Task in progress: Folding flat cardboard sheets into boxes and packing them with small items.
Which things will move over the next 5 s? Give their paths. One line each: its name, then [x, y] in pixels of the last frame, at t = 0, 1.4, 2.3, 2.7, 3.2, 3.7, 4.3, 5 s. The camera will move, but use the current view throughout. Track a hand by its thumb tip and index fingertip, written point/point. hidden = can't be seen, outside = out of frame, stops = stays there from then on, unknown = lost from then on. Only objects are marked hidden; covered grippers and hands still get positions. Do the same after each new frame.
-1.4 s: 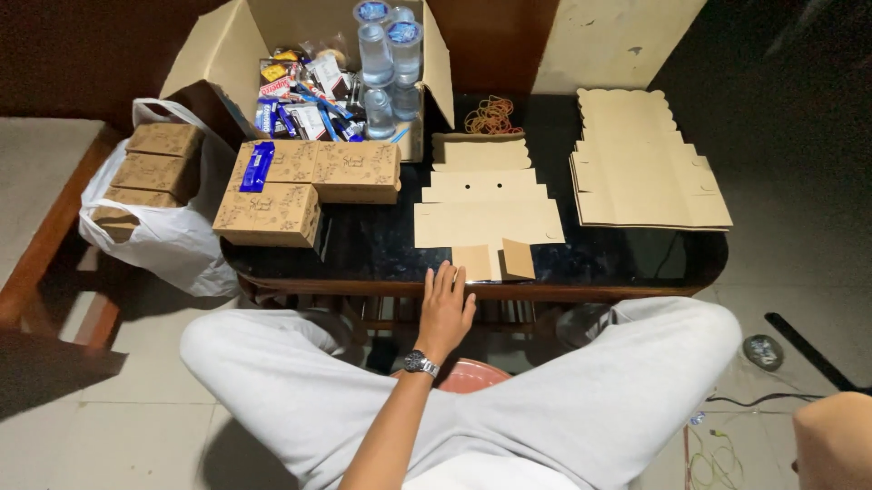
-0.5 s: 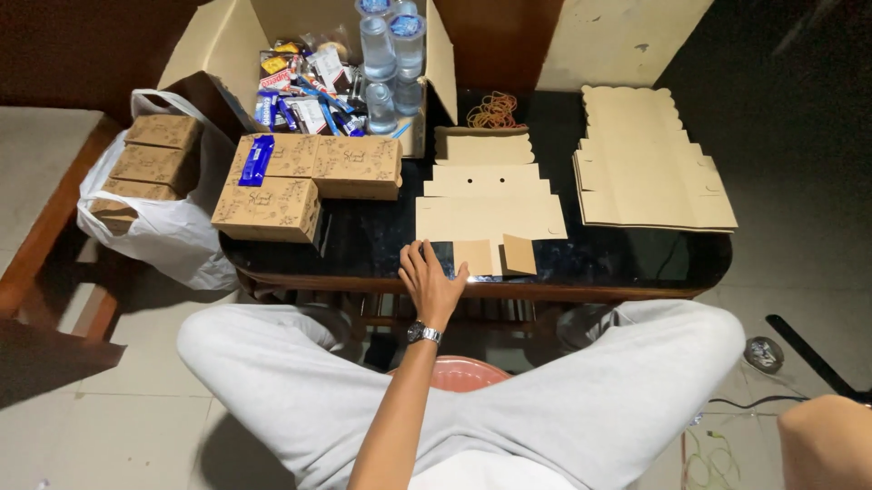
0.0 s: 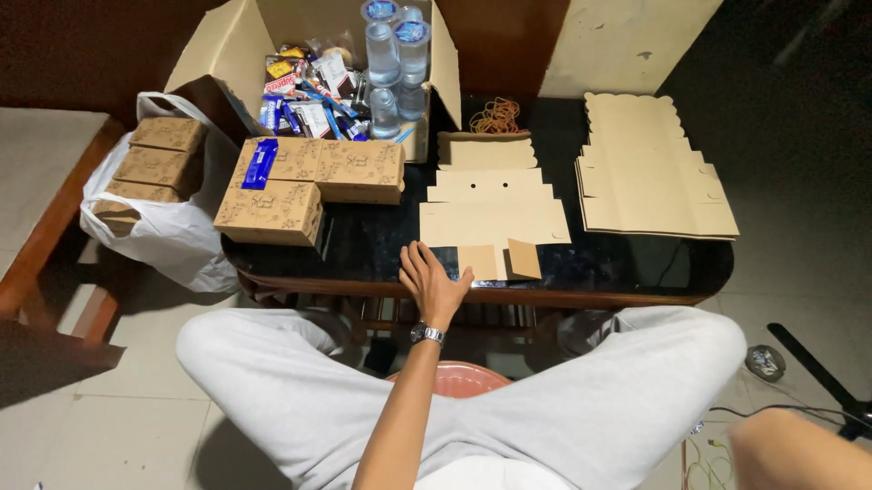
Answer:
left hand: [471, 271]/[423, 246] [470, 271]/[447, 231] [478, 267]/[478, 231] [481, 271]/[484, 247] [475, 270]/[472, 251] [481, 260]/[471, 237] [476, 239]/[468, 215] [476, 238]/[470, 216]
right hand: outside [481, 277]/[488, 253] [487, 282]/[489, 255] [485, 278]/[495, 242] [479, 277]/[481, 246] [480, 276]/[481, 248] [481, 277]/[481, 247] [473, 278]/[483, 248]

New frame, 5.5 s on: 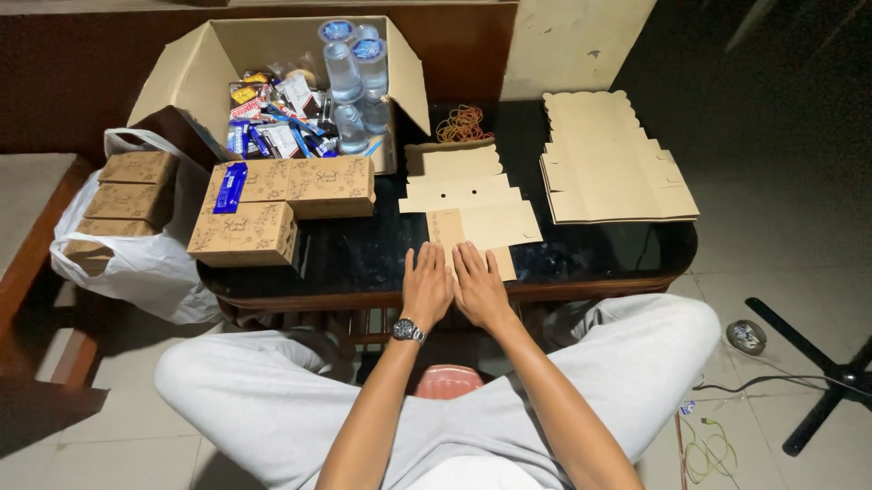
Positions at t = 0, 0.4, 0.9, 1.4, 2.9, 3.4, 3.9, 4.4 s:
left hand: [449, 268]/[442, 248] [463, 262]/[455, 242] [496, 260]/[484, 236] [495, 259]/[483, 234] [488, 261]/[478, 233] stops
right hand: [451, 280]/[452, 249] [449, 282]/[450, 249] [536, 246]/[546, 232] [510, 249]/[520, 231] [494, 250]/[496, 234] [492, 225]/[493, 212] [491, 235]/[492, 226] [493, 262]/[499, 253]

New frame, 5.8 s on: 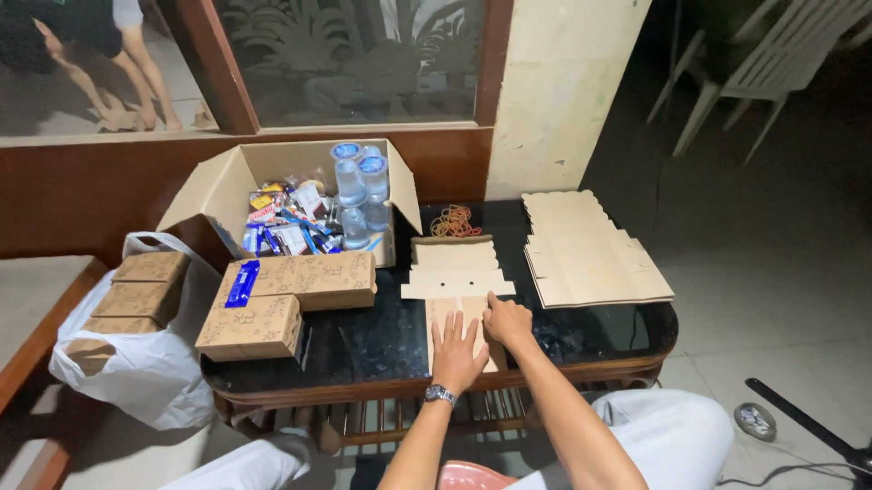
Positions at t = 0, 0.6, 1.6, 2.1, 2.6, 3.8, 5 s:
flat cardboard box blank with scalloped edge: [458, 302] [464, 319] stops
left hand: [488, 347]/[477, 321] [433, 334]/[429, 322] [440, 333]/[432, 307] [436, 317]/[427, 296] [435, 308]/[426, 289] [440, 318]/[435, 316] [477, 322]/[472, 306]
right hand: [489, 309]/[490, 298] [455, 316]/[465, 301] [451, 316]/[451, 293] [453, 319]/[452, 303] [452, 317]/[452, 301] [456, 315]/[457, 300] [492, 305]/[485, 284]

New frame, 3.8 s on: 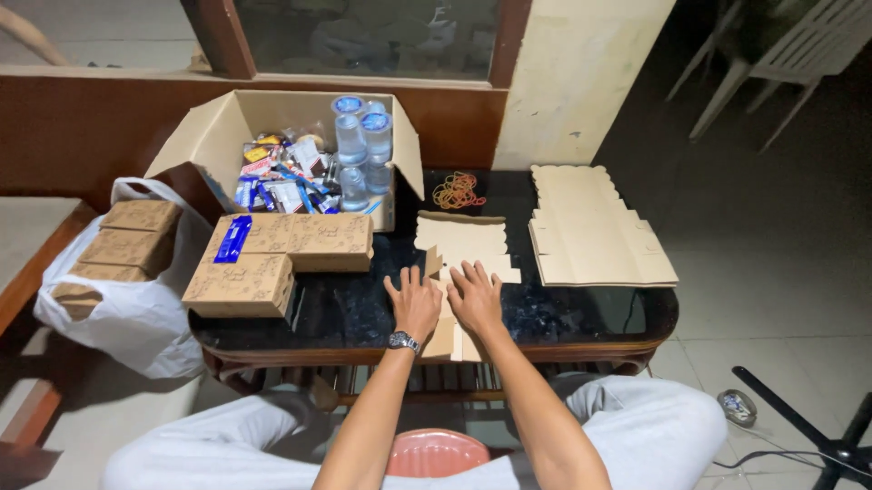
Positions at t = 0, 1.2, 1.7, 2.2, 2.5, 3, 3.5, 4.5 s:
left hand: [431, 287]/[426, 285] [469, 294]/[466, 277] [473, 302]/[463, 280] stops
right hand: [448, 286]/[450, 270] [486, 278]/[481, 256] [495, 281]/[516, 259] [500, 284]/[520, 254] [480, 288]/[479, 263] [478, 286]/[482, 278] [471, 270]/[483, 263] [470, 290]/[486, 289]

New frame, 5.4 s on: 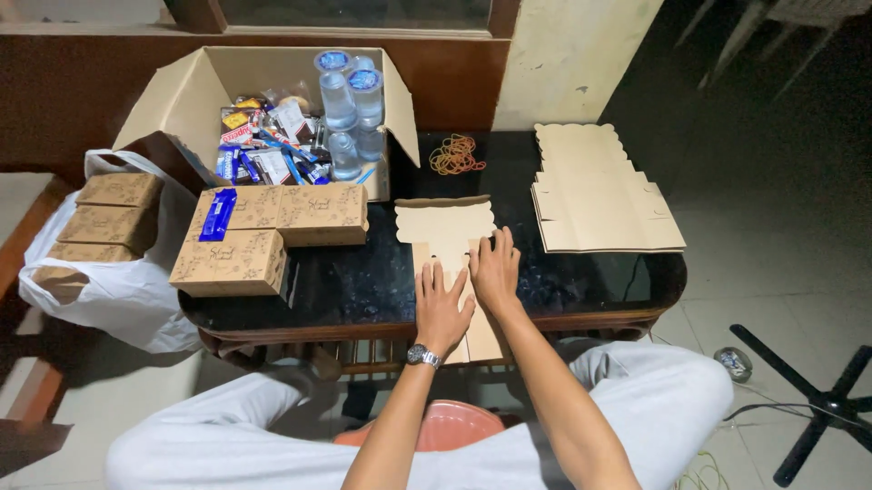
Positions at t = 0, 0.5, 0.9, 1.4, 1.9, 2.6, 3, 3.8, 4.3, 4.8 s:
flat cardboard box blank with scalloped edge: [450, 278] [453, 307] [443, 303] [443, 304] [443, 304] [443, 303] [444, 302] [451, 308] [459, 307] [455, 302]
left hand: [473, 299]/[466, 273] [479, 269]/[474, 251] [486, 260]/[469, 231] [475, 256]/[469, 231] [472, 251]/[470, 225] [469, 255]/[469, 230] [470, 255]/[470, 229] [476, 252]/[473, 228] [434, 228]/[439, 217] [428, 269]/[403, 255]
right hand: [473, 253]/[482, 242] [474, 283]/[480, 266] [466, 294]/[498, 258] [482, 281]/[500, 250] [473, 281]/[476, 263] [470, 253]/[475, 248] [471, 237]/[476, 229] [482, 271]/[480, 255] [439, 272]/[454, 256] [448, 271]/[457, 256]

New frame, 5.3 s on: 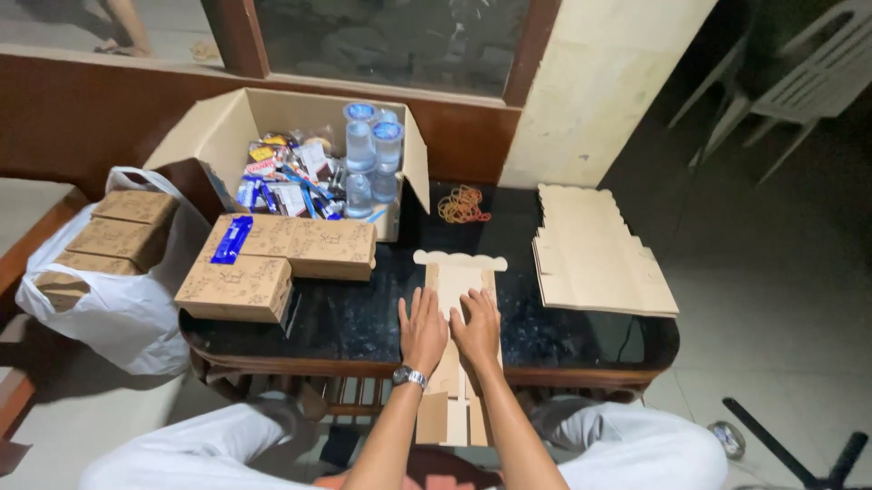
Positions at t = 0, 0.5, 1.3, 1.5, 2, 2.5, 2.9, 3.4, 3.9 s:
left hand: [440, 314]/[435, 294] [439, 313]/[437, 297] [441, 327]/[437, 311] [438, 335]/[437, 314] [436, 318]/[435, 282] [435, 297]/[435, 264] [438, 294]/[435, 262] [437, 311]/[437, 280] [433, 338]/[436, 309]
right hand: [451, 311]/[461, 298] [448, 313]/[442, 302] stops

